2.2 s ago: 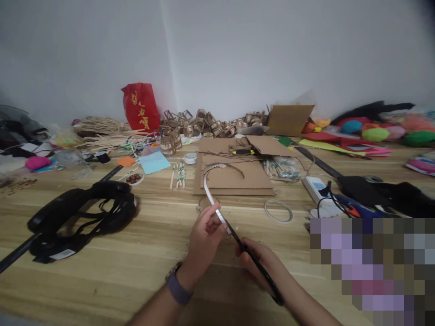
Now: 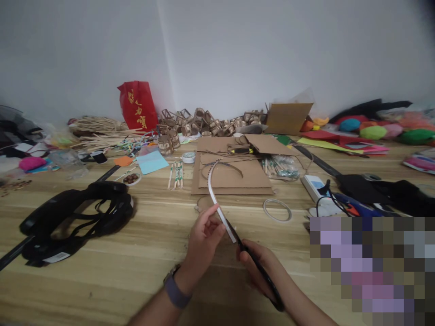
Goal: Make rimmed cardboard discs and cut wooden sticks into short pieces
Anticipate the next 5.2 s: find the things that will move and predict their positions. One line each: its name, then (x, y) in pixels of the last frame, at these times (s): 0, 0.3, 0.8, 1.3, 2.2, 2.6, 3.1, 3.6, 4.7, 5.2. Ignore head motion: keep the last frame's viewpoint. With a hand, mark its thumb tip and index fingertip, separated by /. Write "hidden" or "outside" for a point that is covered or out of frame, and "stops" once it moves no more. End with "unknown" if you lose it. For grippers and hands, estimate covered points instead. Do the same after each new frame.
cardboard strip with white tape: (214, 199) (212, 201) (215, 205) (217, 206) (218, 208) (215, 209) (218, 212) (219, 214) (223, 219) (224, 220)
left hand: (226, 225)/(219, 206) (224, 225)/(217, 205) (227, 230)/(222, 208) (228, 232)/(223, 210) (226, 228)/(221, 210) (225, 225)/(217, 208) (227, 228)/(221, 209) (228, 228)/(221, 209) (230, 232)/(224, 212) (230, 233)/(224, 213)
right hand: (237, 250)/(241, 262) (236, 253)/(241, 265) (242, 255)/(234, 261) (243, 256)/(236, 264) (240, 257)/(232, 257) (232, 258)/(232, 261) (237, 255)/(235, 261) (238, 255)/(231, 258) (231, 275)/(231, 260) (239, 257)/(232, 259)

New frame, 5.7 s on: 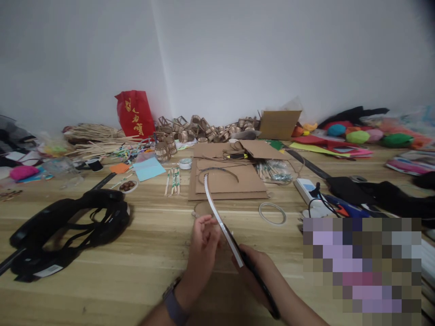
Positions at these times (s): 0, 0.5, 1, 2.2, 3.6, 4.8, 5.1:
cardboard strip with white tape: (220, 223) (217, 227) (223, 233) (221, 236) (227, 246) stops
left hand: (217, 225)/(215, 222) (216, 225)/(215, 242) (220, 229)/(220, 245) stops

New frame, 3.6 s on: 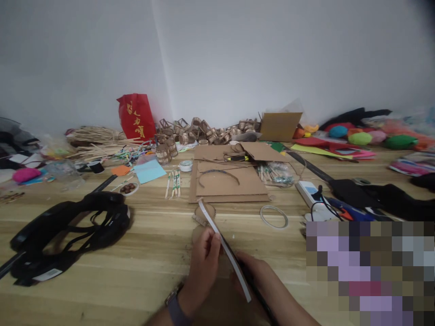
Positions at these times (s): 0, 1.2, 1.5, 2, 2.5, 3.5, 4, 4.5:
cardboard strip with white tape: (228, 251) (231, 254) (229, 253) (232, 257) (233, 258) (230, 256) (235, 263) (235, 263)

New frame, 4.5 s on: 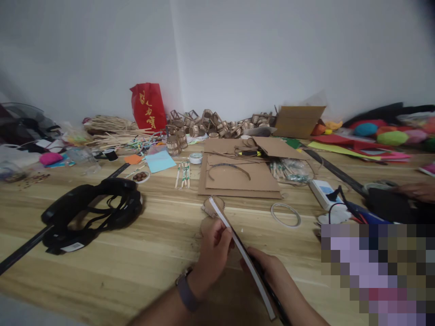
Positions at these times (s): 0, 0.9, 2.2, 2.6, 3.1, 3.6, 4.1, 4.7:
cardboard strip with white tape: (245, 255) (244, 257) (254, 267) (254, 264) (253, 264) (259, 270) (252, 262) (252, 264)
right hand: (247, 267)/(239, 270) (244, 263)/(239, 263) (248, 264)/(239, 261) (249, 265)/(240, 263) stops

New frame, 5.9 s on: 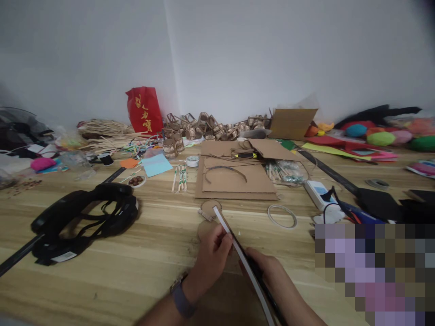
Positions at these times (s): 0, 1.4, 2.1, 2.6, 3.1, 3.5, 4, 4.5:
cardboard strip with white tape: (248, 268) (250, 273) (247, 271) (252, 273) (246, 275) (248, 273) (254, 280) (255, 283)
left hand: (231, 233)/(233, 242) (226, 230)/(227, 241) (226, 230)/(227, 243) (227, 230)/(230, 244) (221, 225)/(222, 240) (225, 227)/(224, 239) stops

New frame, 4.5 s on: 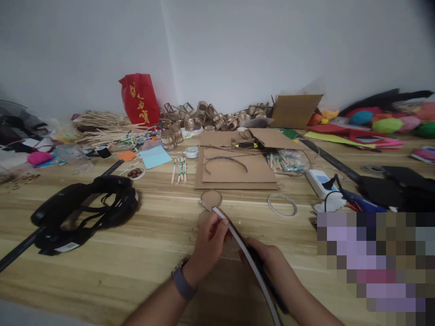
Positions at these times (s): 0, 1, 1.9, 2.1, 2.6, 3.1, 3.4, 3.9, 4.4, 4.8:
cardboard strip with white tape: (256, 270) (257, 275) (258, 274) (258, 275) (260, 277) (257, 275) (257, 275) (262, 278) stops
left hand: (228, 218)/(227, 231) (234, 224)/(233, 235) (226, 219)/(227, 231) (228, 220)/(230, 232) (232, 222)/(232, 235) (226, 219)/(228, 230) (228, 218)/(229, 231) (232, 220)/(231, 233) (232, 221)/(232, 233) (237, 224)/(235, 236)
right hand: (247, 257)/(239, 259) (248, 255)/(239, 250) (252, 257)/(240, 250) (256, 260)/(237, 248) (252, 254)/(238, 245) (255, 260)/(236, 249) (251, 253)/(241, 246) (259, 256)/(238, 243) (254, 254)/(236, 243) (258, 257)/(238, 246)

